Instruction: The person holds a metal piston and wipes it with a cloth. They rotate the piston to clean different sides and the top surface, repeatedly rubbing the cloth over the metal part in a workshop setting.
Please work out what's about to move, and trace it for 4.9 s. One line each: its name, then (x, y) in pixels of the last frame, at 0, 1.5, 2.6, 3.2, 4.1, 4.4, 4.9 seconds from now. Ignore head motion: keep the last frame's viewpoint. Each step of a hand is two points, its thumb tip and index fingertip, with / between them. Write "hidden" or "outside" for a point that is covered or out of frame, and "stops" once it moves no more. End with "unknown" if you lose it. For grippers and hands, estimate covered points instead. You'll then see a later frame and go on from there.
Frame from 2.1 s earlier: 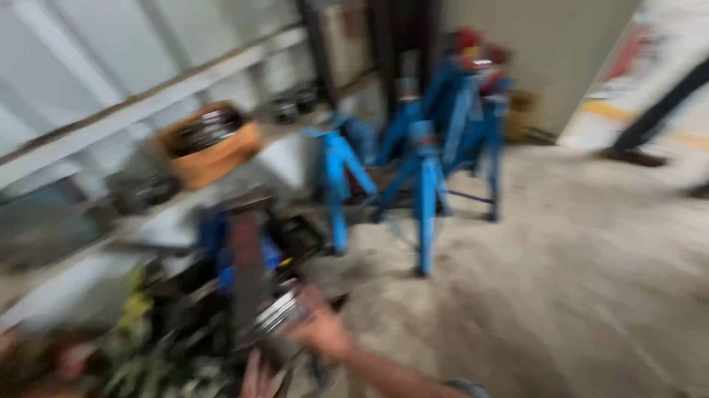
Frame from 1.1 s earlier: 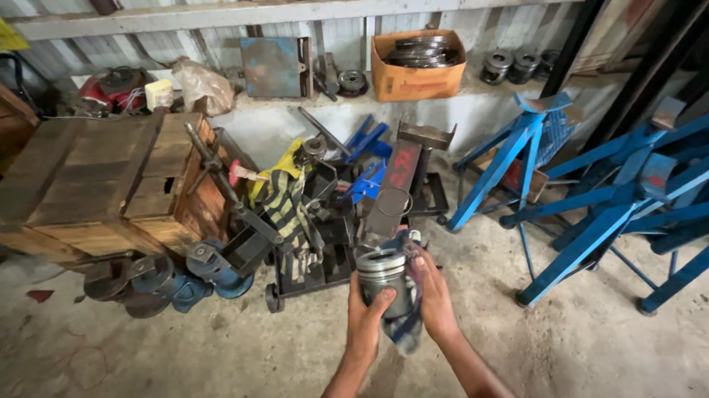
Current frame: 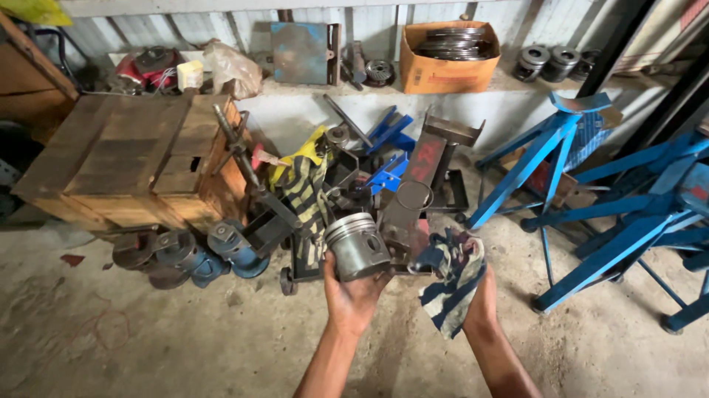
silver metal piston: (357, 247) (342, 241) (349, 239) (366, 248) (287, 195) (290, 196) (294, 180)
blue and white striped cloth: (452, 281) (420, 269) (363, 304) (372, 323) (376, 343) (366, 339) (363, 330)
left hand: (326, 255)/(364, 237) (319, 259)/(348, 240) (321, 257)/(356, 247) (353, 263)/(346, 251) (300, 202)/(256, 188) (304, 206)/(262, 190) (303, 192)/(265, 173)
right hand: (472, 246)/(455, 239) (426, 261)/(425, 244) (359, 309)/(360, 297) (359, 312)/(362, 304) (365, 338)/(364, 332) (360, 339)/(359, 331) (359, 330)/(359, 321)

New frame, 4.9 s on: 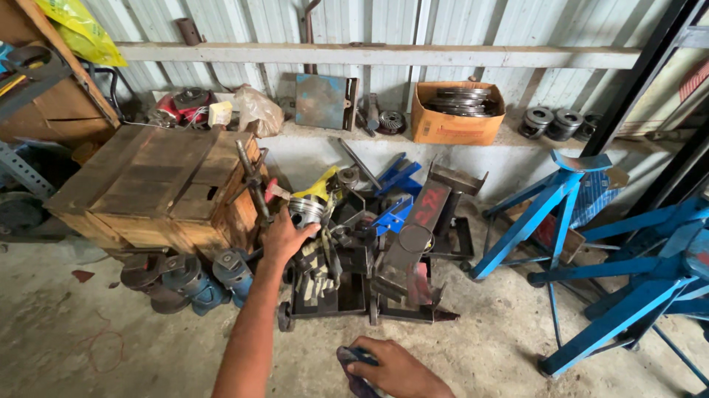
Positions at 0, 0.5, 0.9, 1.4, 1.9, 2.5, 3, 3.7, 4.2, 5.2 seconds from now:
silver metal piston: (306, 213) (287, 236) stops
blue and white striped cloth: (356, 368) (361, 305) (354, 312) (392, 277) (355, 332) (389, 299) (425, 292) (429, 295) (434, 280) (394, 306)
left hand: (318, 225)/(285, 203) (340, 268)/(374, 253) (334, 291)/(363, 270) (373, 245)/(404, 236) (350, 278)/(383, 263) (362, 309)/(387, 286) (384, 325)/(403, 291) (398, 338)/(411, 298) (386, 318)/(416, 302) (402, 341)/(394, 294)
right hand: (352, 368)/(353, 359) (355, 306)/(361, 297) (356, 314)/(365, 291) (383, 261)/(400, 253) (354, 314)/(370, 295) (389, 281)/(399, 278) (415, 291)/(424, 285) (427, 283)/(436, 279) (429, 274)/(442, 268) (388, 308)/(401, 299)

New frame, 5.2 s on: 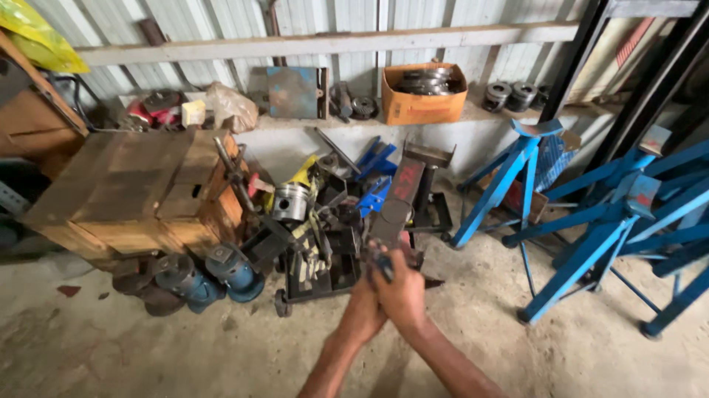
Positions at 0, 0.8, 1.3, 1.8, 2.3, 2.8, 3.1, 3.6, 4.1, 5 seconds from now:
blue and white striped cloth: (382, 264) (406, 266) (396, 268) (359, 279) (371, 287) (372, 297) (368, 292) (352, 292) (350, 286) (365, 284)
left hand: (393, 293)/(382, 254) (395, 279)/(392, 248) (368, 267)/(371, 271) (336, 253)/(338, 267) (342, 252)/(353, 251) (378, 263)/(383, 251) (384, 271)/(375, 250) (356, 261)/(364, 251) (360, 261)/(351, 256) (372, 263)/(364, 253)
right hand: (377, 266)/(388, 257) (415, 229)/(405, 232) (423, 231)/(400, 235) (388, 267)/(384, 265) (406, 247)/(396, 251) (463, 224)/(430, 211) (409, 253)/(377, 234) (381, 275)/(362, 245) (373, 280)/(352, 264) (412, 251)/(365, 253)

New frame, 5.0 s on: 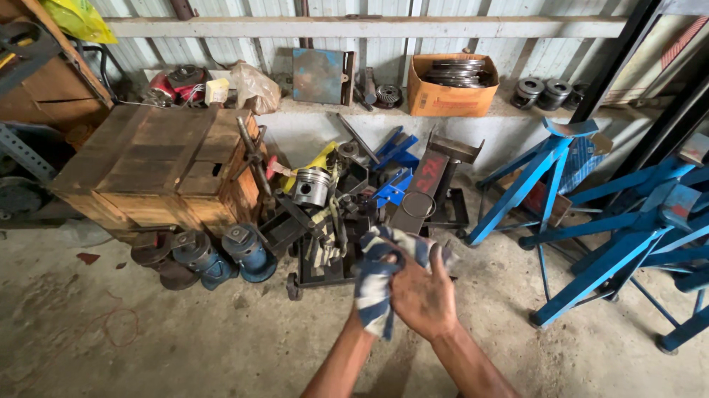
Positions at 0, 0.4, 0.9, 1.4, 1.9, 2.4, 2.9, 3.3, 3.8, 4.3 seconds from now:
blue and white striped cloth: (382, 276) (362, 276) (379, 255) (373, 260) (362, 264) (330, 245) (393, 277) (375, 275) (360, 272) (374, 285)
left hand: (391, 256)/(383, 245) (352, 244)/(363, 243) (388, 261)/(388, 252) (385, 260)/(380, 253) (339, 241)/(350, 240) (295, 241)/(318, 218) (369, 256)/(384, 241) (360, 256)/(384, 252) (356, 236)/(370, 237) (379, 250)/(389, 251)
right hand: (434, 248)/(385, 245) (356, 294)/(355, 274) (398, 265)/(382, 262) (394, 266)/(369, 263) (375, 288)/(356, 280) (464, 245)/(402, 225) (392, 292)/(378, 250) (357, 316)/(368, 257) (376, 292)/(400, 236) (382, 280)/(376, 266)

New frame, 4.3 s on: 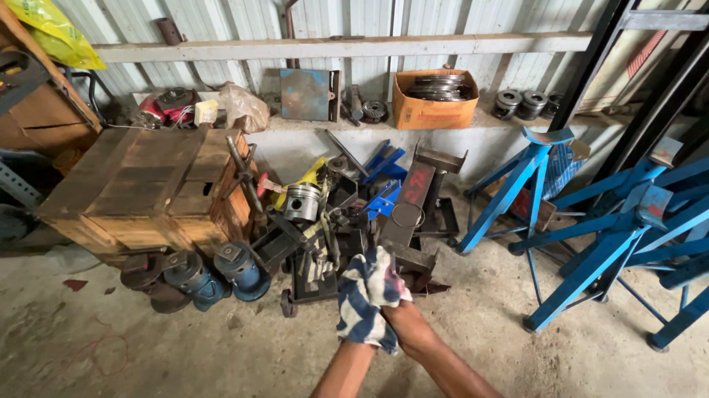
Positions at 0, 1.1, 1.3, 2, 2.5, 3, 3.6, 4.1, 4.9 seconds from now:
blue and white striped cloth: (370, 296) (394, 300) (397, 297) (376, 292) (376, 273) (375, 293) (372, 282) (372, 287) (394, 295)
left hand: (374, 262)/(383, 262) (387, 281)/(392, 274) (382, 274)/(387, 271) (355, 257)/(373, 265) (380, 272)/(377, 252) (361, 266)/(371, 267) (356, 263)/(371, 257) (353, 265)/(370, 261) (446, 310)/(444, 299)
right hand: (378, 291)/(372, 278) (397, 282)/(376, 285) (392, 288)/(379, 287) (383, 300)/(369, 292) (436, 252)/(382, 257) (405, 265)/(373, 277) (424, 253)/(379, 259) (431, 256)/(376, 254) (452, 260)/(415, 246)

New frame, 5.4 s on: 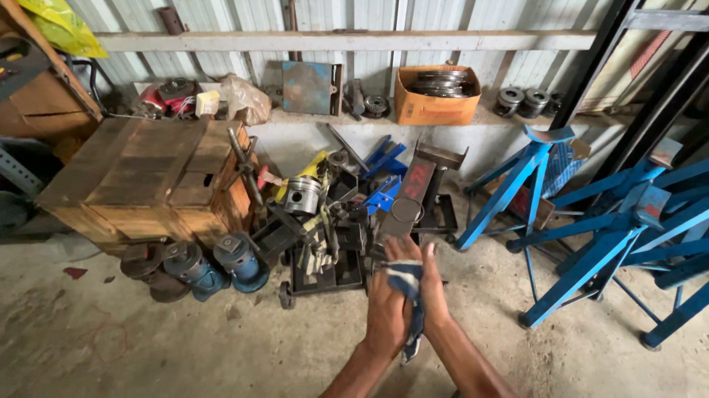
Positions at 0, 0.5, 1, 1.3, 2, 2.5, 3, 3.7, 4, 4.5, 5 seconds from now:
blue and white striped cloth: (408, 296) (408, 302) (372, 285) (409, 304) (402, 299) (413, 320) (433, 319) (432, 318) (431, 313) (416, 324) (377, 288)
left hand: (415, 294)/(417, 276) (410, 291)/(405, 278) (379, 267)/(375, 257) (408, 292)/(407, 275) (401, 283)/(399, 273) (415, 291)/(411, 275) (426, 306)/(429, 281) (429, 312)/(430, 298) (427, 303)/(428, 280) (414, 289)/(413, 278) (388, 271)/(378, 259)
right hand: (439, 244)/(408, 233) (428, 240)/(397, 235) (426, 243)/(386, 236) (458, 234)/(414, 215) (442, 241)/(401, 227) (433, 241)/(397, 235) (447, 235)/(403, 229) (453, 230)/(407, 225) (454, 230)/(412, 220) (423, 244)/(403, 230) (383, 271)/(382, 241)

